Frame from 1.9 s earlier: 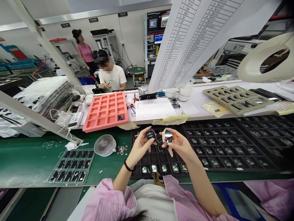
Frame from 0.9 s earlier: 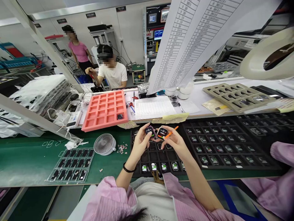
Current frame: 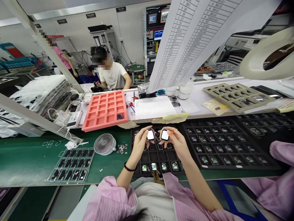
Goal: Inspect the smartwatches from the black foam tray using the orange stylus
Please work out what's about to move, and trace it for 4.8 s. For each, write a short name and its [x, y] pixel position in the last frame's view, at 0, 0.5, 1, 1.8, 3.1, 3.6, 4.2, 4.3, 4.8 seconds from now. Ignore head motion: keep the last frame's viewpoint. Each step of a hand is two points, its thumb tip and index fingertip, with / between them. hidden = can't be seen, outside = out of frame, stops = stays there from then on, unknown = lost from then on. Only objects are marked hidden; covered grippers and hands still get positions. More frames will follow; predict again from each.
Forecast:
left hand: [149, 130]/[152, 126] [152, 133]/[151, 125] [153, 132]/[153, 128] [152, 133]/[152, 125] [153, 132]/[154, 131] [155, 135]/[153, 128] stops
right hand: [168, 131]/[164, 129] [165, 135]/[164, 127] [165, 133]/[164, 129] [165, 137]/[162, 127] [167, 132]/[164, 131] [164, 135]/[162, 129] [162, 137]/[162, 129] [163, 137]/[161, 128] [168, 132]/[162, 128]

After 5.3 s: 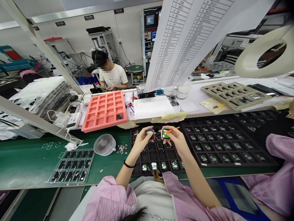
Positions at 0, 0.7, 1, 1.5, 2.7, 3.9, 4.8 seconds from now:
orange stylus: [172, 130] [172, 130] [172, 130] [171, 133] [166, 134] hidden [192, 143]
purple smartwatch: [150, 132] [149, 131] [150, 133] [158, 138] stops
left hand: [154, 132]/[153, 127] [156, 137]/[150, 124] [155, 137]/[152, 124] [158, 140]/[165, 131] [164, 143]/[163, 131] [165, 145]/[162, 130] [162, 143]/[161, 131]
right hand: [165, 131]/[163, 128] [163, 135]/[162, 127] [165, 131]/[163, 128] [161, 136]/[160, 128] [161, 138]/[159, 128] unknown

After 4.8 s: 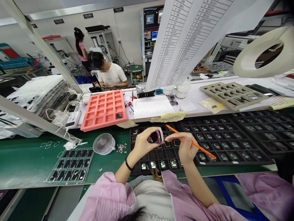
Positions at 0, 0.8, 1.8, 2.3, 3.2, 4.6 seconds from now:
orange stylus: [191, 142] [176, 138] [151, 150] [157, 160] [157, 164] [163, 141]
purple smartwatch: [155, 137] [152, 138] [137, 153] [135, 155] hidden hidden
cream smartwatch: [161, 136] [160, 135] [146, 152] [144, 156] stops
purple smartwatch: [143, 166] [143, 166] [143, 166] [143, 166] [143, 165] [138, 140]
cream smartwatch: [153, 165] [153, 165] [153, 165] [153, 165] [153, 165] [149, 142]
left hand: [162, 142]/[160, 129] [164, 144]/[161, 128] [137, 156]/[139, 148] [142, 164]/[142, 159] [144, 162]/[145, 158] [148, 140]/[145, 132]
right hand: [184, 135]/[173, 138] [163, 137]/[175, 140] [144, 150]/[150, 152] [155, 162]/[154, 163] [156, 165]/[153, 163] [154, 142]/[155, 135]

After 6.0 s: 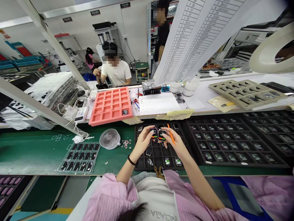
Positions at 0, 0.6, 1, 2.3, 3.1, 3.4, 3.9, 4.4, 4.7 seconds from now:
orange stylus: [171, 134] [182, 134] [176, 134] [175, 132] stops
cream smartwatch: [162, 134] [173, 134] [166, 132] stops
left hand: [154, 132]/[155, 127] [158, 143]/[156, 125] [157, 134]/[154, 124] [158, 133]/[155, 123] [160, 136]/[157, 127] [159, 132]/[156, 129] [159, 134]/[157, 126] [157, 132]/[156, 126] [156, 131]/[156, 126]
right hand: [162, 134]/[161, 129] [172, 141]/[171, 129] [165, 137]/[165, 127] [166, 134]/[166, 126] [165, 134]/[165, 126] [166, 131]/[165, 125] [168, 128]/[166, 126] [167, 130]/[165, 126] [169, 129]/[165, 126]

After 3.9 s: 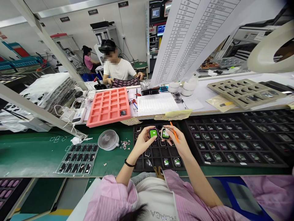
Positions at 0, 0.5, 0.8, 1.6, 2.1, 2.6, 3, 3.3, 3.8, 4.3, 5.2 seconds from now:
orange stylus: [174, 132] [173, 133] [174, 132] [176, 131] [175, 131] [173, 133] [173, 133] [173, 133] [170, 136] [172, 136] [194, 138]
purple smartwatch: [153, 134] [152, 132] [152, 133] [151, 132] [151, 132] [151, 132] [150, 132] [152, 133] [158, 137] [158, 140] [156, 137]
cream smartwatch: [165, 133] [164, 132] [164, 134] [167, 134] [168, 134] [166, 132] [164, 133] [164, 134] [164, 136] [163, 139] [161, 136]
left hand: [157, 136]/[155, 128] [154, 134]/[154, 127] [154, 132]/[154, 128] [153, 132]/[153, 127] [153, 132]/[153, 128] [153, 132]/[153, 128] [152, 133]/[152, 127] [156, 139]/[153, 127] [158, 142]/[164, 132] [163, 145]/[166, 132] [163, 143]/[162, 129]
right hand: [166, 130]/[164, 127] [165, 132]/[163, 127] [167, 130]/[163, 128] [167, 130]/[165, 128] [166, 130]/[164, 127] [162, 136]/[162, 126] [166, 132]/[162, 125] [167, 131]/[161, 125] [163, 137]/[159, 126] [163, 138]/[158, 128] [195, 130]/[177, 134]

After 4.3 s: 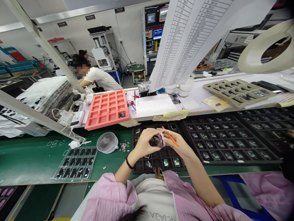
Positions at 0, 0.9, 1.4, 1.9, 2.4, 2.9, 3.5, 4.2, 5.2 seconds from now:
orange stylus: [170, 136] [191, 137] [192, 142] [191, 144] [188, 143] [172, 136] [178, 138] [172, 151] [180, 159]
purple smartwatch: [157, 141] [154, 138] [155, 139] [156, 139] [155, 137] [157, 136] [153, 130] [156, 153] hidden
cream smartwatch: [162, 139] [160, 136] [161, 138] [162, 137] [161, 136] [163, 135] [165, 137] [167, 151] [167, 152]
left hand: [162, 146]/[164, 133] [162, 143]/[161, 129] [161, 145]/[162, 131] [161, 145]/[164, 130] [159, 142]/[162, 129] [163, 142]/[164, 127] [159, 137]/[153, 125] [158, 156]/[158, 150] [168, 151]/[168, 150]
right hand: [162, 138]/[157, 129] [192, 129]/[175, 134] [188, 133]/[174, 143] [186, 135]/[172, 146] [181, 135]/[169, 144] [159, 136]/[171, 140] [167, 135]/[177, 141] [166, 150]/[172, 153] [177, 158]/[175, 158]

